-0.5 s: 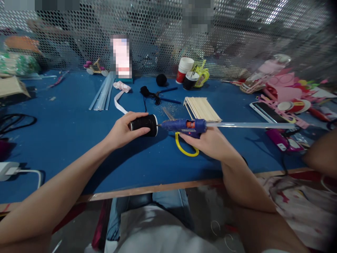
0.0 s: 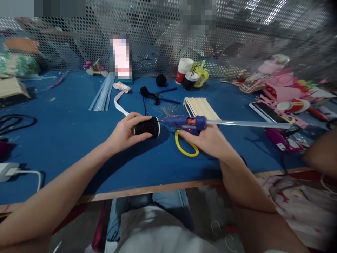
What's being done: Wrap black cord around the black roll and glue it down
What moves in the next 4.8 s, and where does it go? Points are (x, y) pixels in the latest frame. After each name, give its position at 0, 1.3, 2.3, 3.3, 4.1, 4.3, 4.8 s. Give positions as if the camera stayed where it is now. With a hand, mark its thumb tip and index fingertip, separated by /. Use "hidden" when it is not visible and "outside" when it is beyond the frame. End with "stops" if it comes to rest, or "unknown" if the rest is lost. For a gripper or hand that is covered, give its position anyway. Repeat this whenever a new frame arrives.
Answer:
cup-shaped roll wrapped in black cord: (147, 127) (148, 128) (149, 133) (153, 139) (153, 134) (151, 133) (146, 122)
blue hot glue gun: (189, 123) (199, 104) (202, 108) stops
left hand: (151, 135)/(152, 119) (151, 135)/(153, 119) (153, 138)/(154, 118) (154, 145)/(157, 128) (153, 145)/(157, 124) (153, 142)/(155, 123) (151, 132)/(144, 110)
right hand: (182, 132)/(182, 131) (201, 106)/(207, 111) (166, 103)/(165, 108) (160, 110)/(164, 116) (156, 116)/(161, 121) (155, 116)/(160, 121) (156, 121)/(157, 124)

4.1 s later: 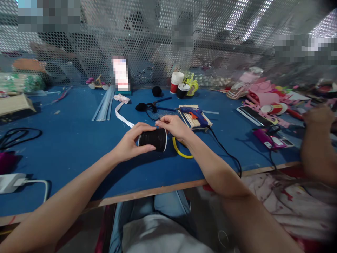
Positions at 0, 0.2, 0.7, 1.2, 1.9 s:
cup-shaped roll wrapped in black cord: (153, 139) (152, 138) (147, 128) (145, 131) (152, 139)
left hand: (154, 148)/(156, 130) (154, 145)/(155, 128) (151, 137)/(145, 118) (150, 133)/(146, 124) (157, 147)/(153, 122)
right hand: (155, 123)/(160, 127) (154, 123)/(159, 127) (156, 127)/(156, 130) (158, 129)/(159, 130) (167, 120)/(150, 122)

